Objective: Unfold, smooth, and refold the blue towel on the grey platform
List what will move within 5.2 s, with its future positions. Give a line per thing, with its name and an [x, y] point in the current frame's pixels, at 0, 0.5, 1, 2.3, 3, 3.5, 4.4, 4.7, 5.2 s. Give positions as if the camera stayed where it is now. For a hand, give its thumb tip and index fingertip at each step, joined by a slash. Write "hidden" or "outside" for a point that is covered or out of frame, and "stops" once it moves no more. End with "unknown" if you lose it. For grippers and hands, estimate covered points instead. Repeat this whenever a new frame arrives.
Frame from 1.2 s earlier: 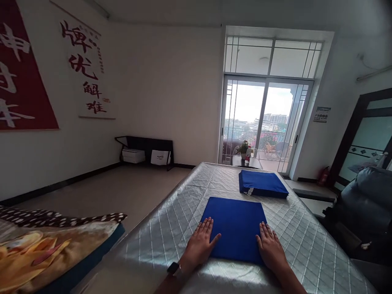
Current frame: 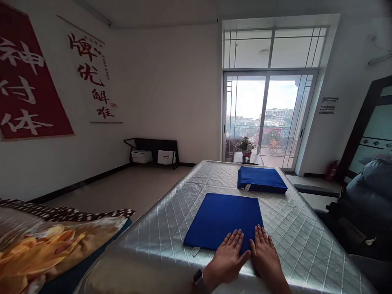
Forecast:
left hand: [246, 254]/[244, 235] [202, 251]/[198, 235] [198, 249]/[190, 234] [218, 217]/[212, 208] [210, 216]/[204, 207] [209, 217]/[204, 207] [242, 210]/[238, 203] [216, 204]/[211, 197] [213, 201]/[208, 196]
right hand: [253, 245]/[252, 232] [253, 244]/[253, 231] [254, 244]/[255, 230] [252, 229]/[254, 218] [250, 216]/[253, 208] [248, 211]/[252, 204] stops

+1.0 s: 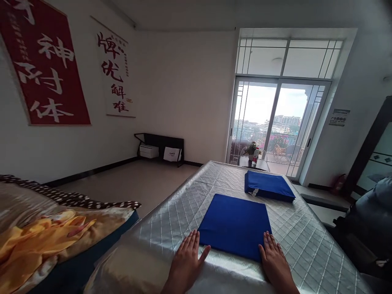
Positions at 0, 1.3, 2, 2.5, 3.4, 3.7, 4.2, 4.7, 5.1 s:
left hand: [209, 249]/[200, 233] [228, 219]/[221, 210] [220, 217]/[213, 208] [218, 219]/[213, 208] [251, 215]/[246, 207] [225, 206]/[219, 199] [222, 203]/[216, 198] stops
right hand: [263, 250]/[264, 236] [261, 236]/[262, 225] [260, 222]/[262, 214] [257, 217]/[260, 210] [258, 217]/[261, 210] [258, 217]/[261, 210] [258, 218]/[261, 211] [256, 210]/[259, 204] [256, 210]/[259, 205]

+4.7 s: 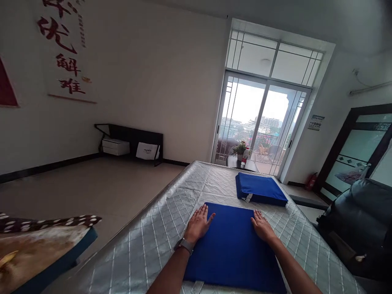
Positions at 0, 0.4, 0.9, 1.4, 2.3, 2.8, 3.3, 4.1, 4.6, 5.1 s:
left hand: [214, 214]/[208, 207] [213, 216]/[207, 208] [242, 228]/[238, 216] [257, 221]/[254, 213] unknown

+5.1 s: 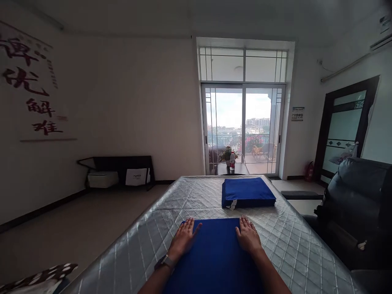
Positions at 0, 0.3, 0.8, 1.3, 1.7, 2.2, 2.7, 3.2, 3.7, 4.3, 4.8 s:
folded blue towel: [216, 256] [216, 254] [216, 255] [215, 256] [215, 253] [214, 254] [211, 246] [210, 249] [213, 259] stops
left hand: [201, 226]/[196, 219] [198, 224]/[192, 219] [195, 223]/[190, 219] [194, 224]/[188, 218] [196, 225]/[188, 219] [196, 224]/[189, 219] [230, 227]/[227, 218] [234, 235]/[231, 225] [193, 231]/[187, 223] stops

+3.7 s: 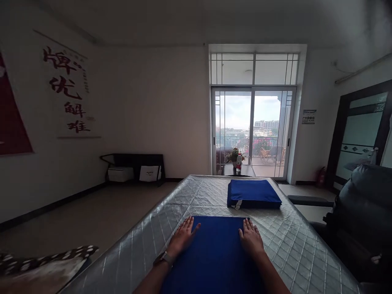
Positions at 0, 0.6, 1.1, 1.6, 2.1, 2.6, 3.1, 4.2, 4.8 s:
left hand: [199, 226]/[194, 219] [199, 225]/[192, 219] [199, 225]/[192, 218] [201, 226]/[192, 218] [248, 225]/[248, 219] [212, 224]/[211, 217] [201, 221]/[197, 215] [201, 222]/[197, 215] [236, 235]/[234, 224]

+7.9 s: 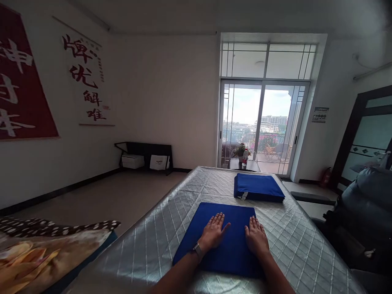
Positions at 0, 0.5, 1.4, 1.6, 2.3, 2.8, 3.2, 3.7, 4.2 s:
left hand: [228, 225]/[224, 216] [206, 222]/[201, 214] [208, 222]/[202, 213] [230, 230]/[226, 219] [207, 235]/[203, 222] [204, 236]/[199, 224] [213, 238]/[210, 223] [243, 252]/[241, 236] [200, 248]/[197, 230]

